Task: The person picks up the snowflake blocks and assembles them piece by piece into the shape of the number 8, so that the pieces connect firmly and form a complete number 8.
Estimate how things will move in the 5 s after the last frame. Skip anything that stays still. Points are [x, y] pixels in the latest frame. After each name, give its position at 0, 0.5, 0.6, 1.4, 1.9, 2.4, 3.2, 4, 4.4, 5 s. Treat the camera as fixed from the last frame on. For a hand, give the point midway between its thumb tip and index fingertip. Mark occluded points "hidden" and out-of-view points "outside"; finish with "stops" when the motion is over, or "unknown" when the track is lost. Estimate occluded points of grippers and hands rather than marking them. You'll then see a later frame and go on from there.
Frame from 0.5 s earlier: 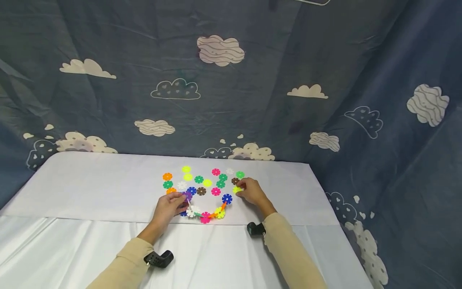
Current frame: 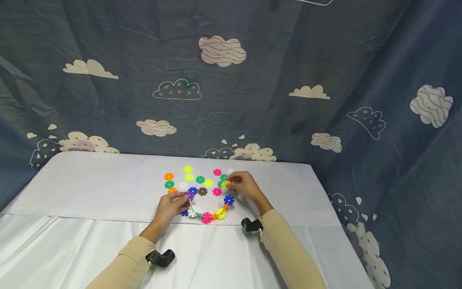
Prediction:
multicolored snowflake block assembly: [207, 218] [207, 218] [207, 218] [208, 219] [208, 219] [208, 225] stops
yellow snowflake block: [226, 185] [196, 187] [195, 187] [195, 189] [195, 189] [196, 192] stops
orange snowflake block: [250, 187] [250, 187] [250, 187] [250, 187] [250, 187] [250, 187] [250, 187] [250, 187] [244, 188] [205, 187]
right hand: [232, 184] [203, 187] [203, 187] [202, 187] [202, 189] [203, 191] [203, 193] [254, 186] [249, 187] [211, 184]

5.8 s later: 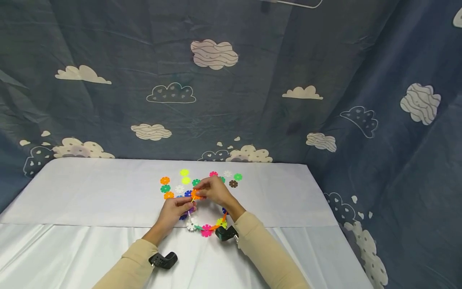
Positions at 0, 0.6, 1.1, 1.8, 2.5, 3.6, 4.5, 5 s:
brown snowflake block: [233, 184] [233, 184] [233, 183] [208, 190] [200, 192] hidden [197, 195] [197, 194]
pink snowflake block: [213, 195] [213, 195] [213, 195] [213, 195] [213, 195] [213, 195] [206, 190] [204, 191]
right hand: [202, 190] [209, 184] [240, 182] [216, 189] [206, 192] [222, 192] [211, 185] [208, 186]

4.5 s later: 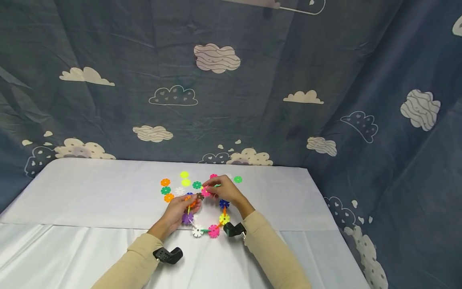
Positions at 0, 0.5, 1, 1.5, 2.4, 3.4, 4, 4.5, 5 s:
pink snowflake block: [206, 192] [205, 193] [205, 193] [204, 194] [198, 195] stops
light green snowflake block: [238, 179] [238, 179] [238, 179] [238, 179] [238, 178] [210, 189] [205, 190] stops
right hand: [211, 187] [209, 188] [210, 188] [208, 190] [242, 177] [218, 188] [212, 190] stops

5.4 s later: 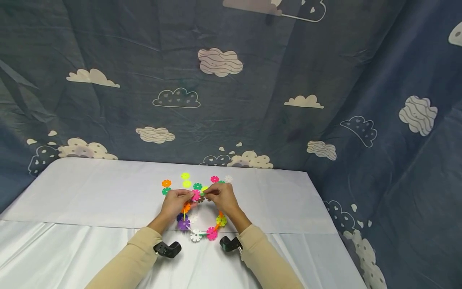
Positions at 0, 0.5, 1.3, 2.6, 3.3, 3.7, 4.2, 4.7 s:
pink snowflake block: [196, 196] [195, 195] [190, 200] stops
right hand: [211, 193] [208, 193] [207, 196] [210, 191] [210, 189] [221, 182] [226, 191] [220, 193]

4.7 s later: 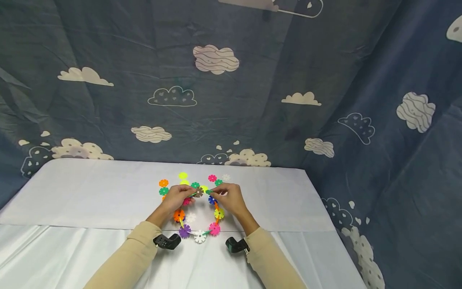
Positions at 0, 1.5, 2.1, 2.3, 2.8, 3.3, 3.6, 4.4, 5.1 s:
multicolored snowflake block assembly: [214, 229] [214, 229] [214, 229] [214, 229] [213, 228] [212, 228] [211, 230] [192, 232] [169, 226]
yellow snowflake block: [182, 223] [182, 223] [181, 225] [181, 225] [179, 224] [180, 223] [180, 224] [168, 210] [155, 196]
orange snowflake block: [180, 215] [180, 215] [179, 216] [178, 217] [177, 215] [178, 214] [178, 215] [172, 202] [160, 189]
pink snowflake block: [187, 201] [188, 201] [186, 202] [185, 202] [184, 201] [186, 200] [188, 201] [183, 191] [174, 184]
light green snowflake block: hidden hidden hidden hidden hidden hidden hidden [190, 189] [181, 188]
brown snowflake block: [199, 192] [198, 190] [196, 192] [196, 191] [196, 191] [197, 191] [198, 192] [198, 191] [188, 189]
teal green snowflake block: [210, 192] [206, 192] [204, 192] [204, 191] [204, 193] [204, 194] [205, 196] [203, 198] [190, 196]
left hand: [203, 190] [202, 189] [201, 190] [200, 190] [200, 190] [202, 189] [203, 190] [192, 185] [192, 192]
right hand: [218, 192] [214, 191] [213, 190] [218, 193] [221, 193] [220, 193] [220, 195] [214, 202] [201, 202]

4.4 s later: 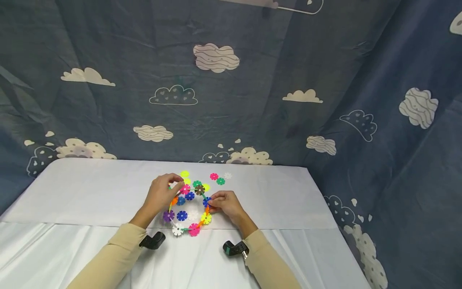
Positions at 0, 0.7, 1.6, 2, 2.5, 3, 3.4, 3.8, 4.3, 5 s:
multicolored snowflake block assembly: [194, 230] [172, 224] [157, 224] stops
yellow snowflake block: [170, 208] [157, 195] [143, 191] [141, 191] stops
orange snowflake block: [174, 200] [162, 187] [149, 185] stops
brown snowflake block: hidden [169, 185] [156, 183] stops
pink snowflake block: [185, 189] [176, 182] [164, 182] stops
light green snowflake block: [192, 187] [183, 186] [171, 186] stops
brown snowflake block: [199, 189] [190, 188] [178, 189] stops
teal green snowflake block: [204, 196] [192, 194] [179, 196] [176, 198] stops
white snowflake block: [193, 215] [193, 215] [193, 215] [194, 209] [181, 180] [176, 179] [175, 181] stops
dark blue snowflake block: [182, 215] [182, 215] [182, 215] [182, 215] [182, 215] [182, 215] [182, 215] [182, 215] [182, 215] [185, 176]
left hand: [193, 183] [194, 191] [182, 186] stops
right hand: [216, 200] [203, 200] [198, 213] [200, 207] [187, 175] [182, 178] [182, 179] [182, 180] [190, 213] [195, 175]

